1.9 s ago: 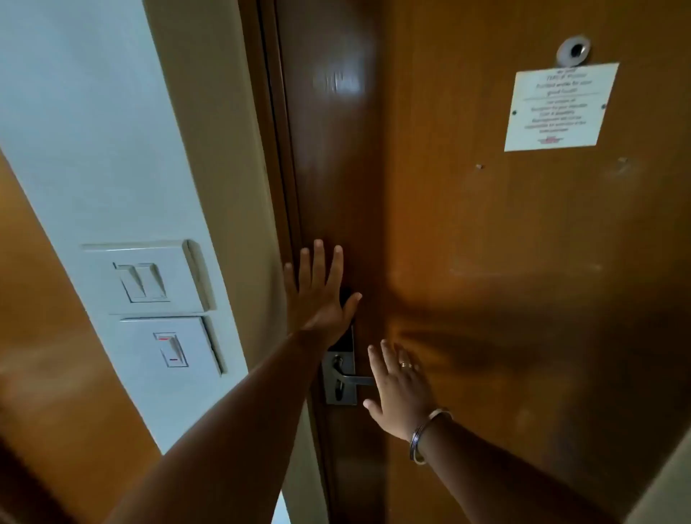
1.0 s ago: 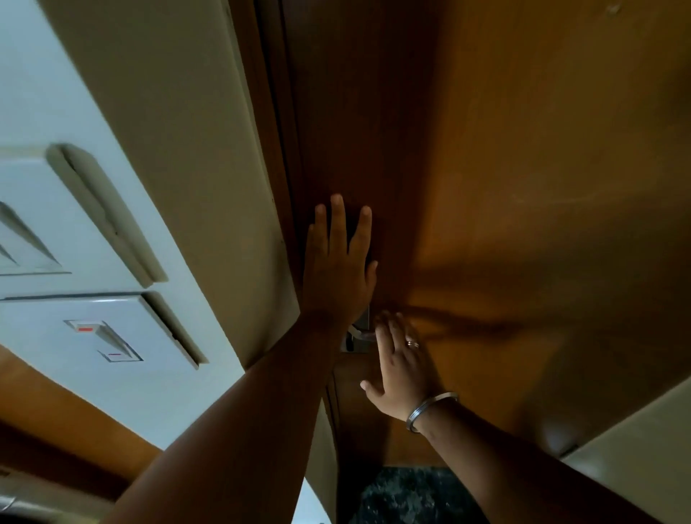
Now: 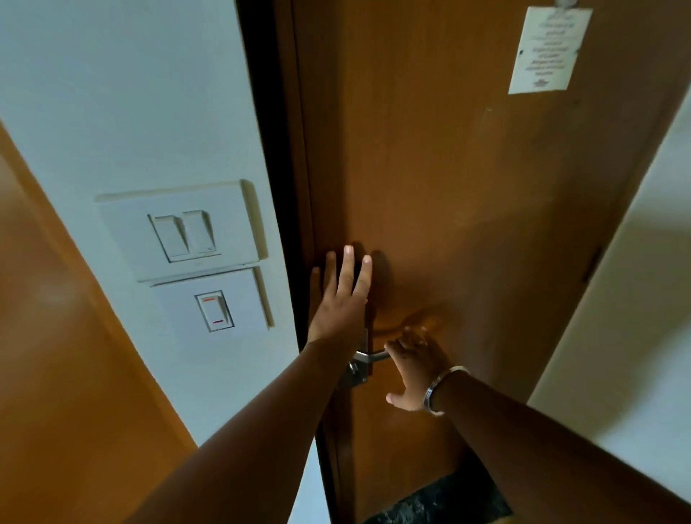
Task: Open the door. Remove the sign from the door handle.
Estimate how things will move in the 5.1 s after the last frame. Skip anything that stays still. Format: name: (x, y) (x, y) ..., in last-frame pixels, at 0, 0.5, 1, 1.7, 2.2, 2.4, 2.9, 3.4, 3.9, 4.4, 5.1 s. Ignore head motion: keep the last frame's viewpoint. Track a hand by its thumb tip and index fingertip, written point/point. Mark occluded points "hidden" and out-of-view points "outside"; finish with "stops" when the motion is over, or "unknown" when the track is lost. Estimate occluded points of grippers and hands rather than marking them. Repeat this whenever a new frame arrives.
brown wooden door: (470, 238) (494, 256) (545, 298) outside outside outside outside outside outside outside outside
white do-not-disturb hanger sign: hidden hidden outside outside outside outside outside outside (558, 466) (583, 397) outside
left hand: (355, 300)/(363, 255) (388, 381)/(408, 333) (402, 456)/(408, 388) outside/(672, 498) outside/(647, 467) outside/(611, 463) outside outside (556, 502)/(612, 452) (625, 458)/(613, 356) outside
right hand: (385, 395)/(385, 343) (446, 452)/(443, 399) (536, 459)/(580, 393) outside unknown

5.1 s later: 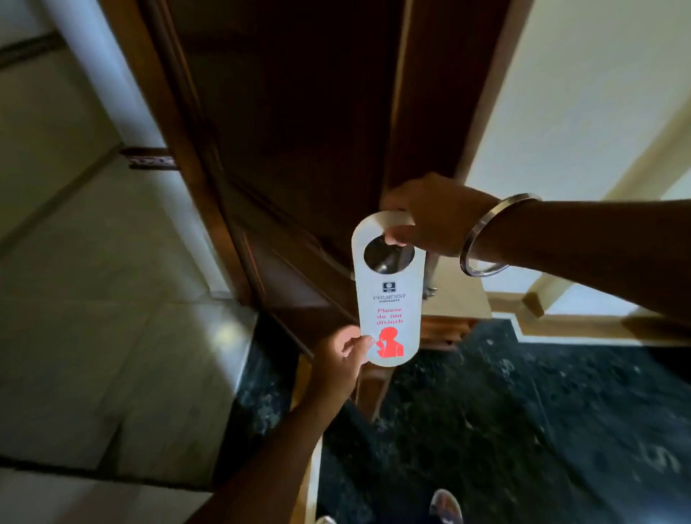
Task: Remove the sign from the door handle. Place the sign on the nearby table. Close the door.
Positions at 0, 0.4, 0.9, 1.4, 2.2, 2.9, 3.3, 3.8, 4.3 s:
brown wooden door: (308, 162) (308, 162) (308, 162) (308, 162) (308, 162) (308, 162) (227, 107) (199, 156) (176, 168)
white do-not-disturb hanger sign: (389, 290) (559, 281) (530, 218) (469, 240) (479, 226) hidden hidden hidden hidden
left hand: (370, 338)/(367, 331) (510, 331)/(506, 327) (495, 259)/(492, 257) (453, 264)/(452, 264) (432, 230)/(415, 212) (423, 113)/(409, 47) (391, 121)/(366, 53) (327, 143)/(306, 61) (177, 191)/(141, 82)
right hand: (386, 234)/(385, 220) (562, 232)/(560, 227) (537, 184)/(531, 182) (474, 222)/(473, 222) (451, 209)/(442, 195) (425, 148)/(387, 129) (405, 151)/(346, 164) (328, 196)/(292, 186) (194, 226)/(169, 169)

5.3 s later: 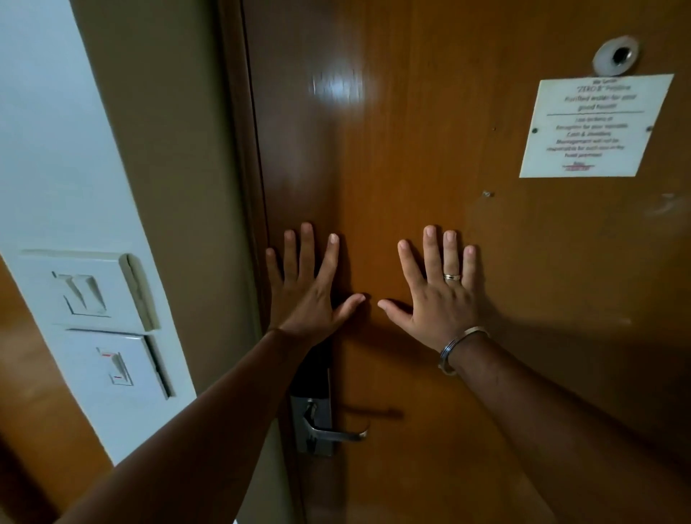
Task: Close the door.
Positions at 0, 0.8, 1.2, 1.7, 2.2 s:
left hand: (362, 294)/(327, 234) (363, 277)/(334, 225) (363, 277)/(334, 223) (358, 287)/(333, 229) (360, 288)/(333, 226)
right hand: (384, 298)/(408, 238) (384, 283)/(406, 228) (385, 284)/(407, 229) (391, 296)/(407, 232) (386, 296)/(405, 232)

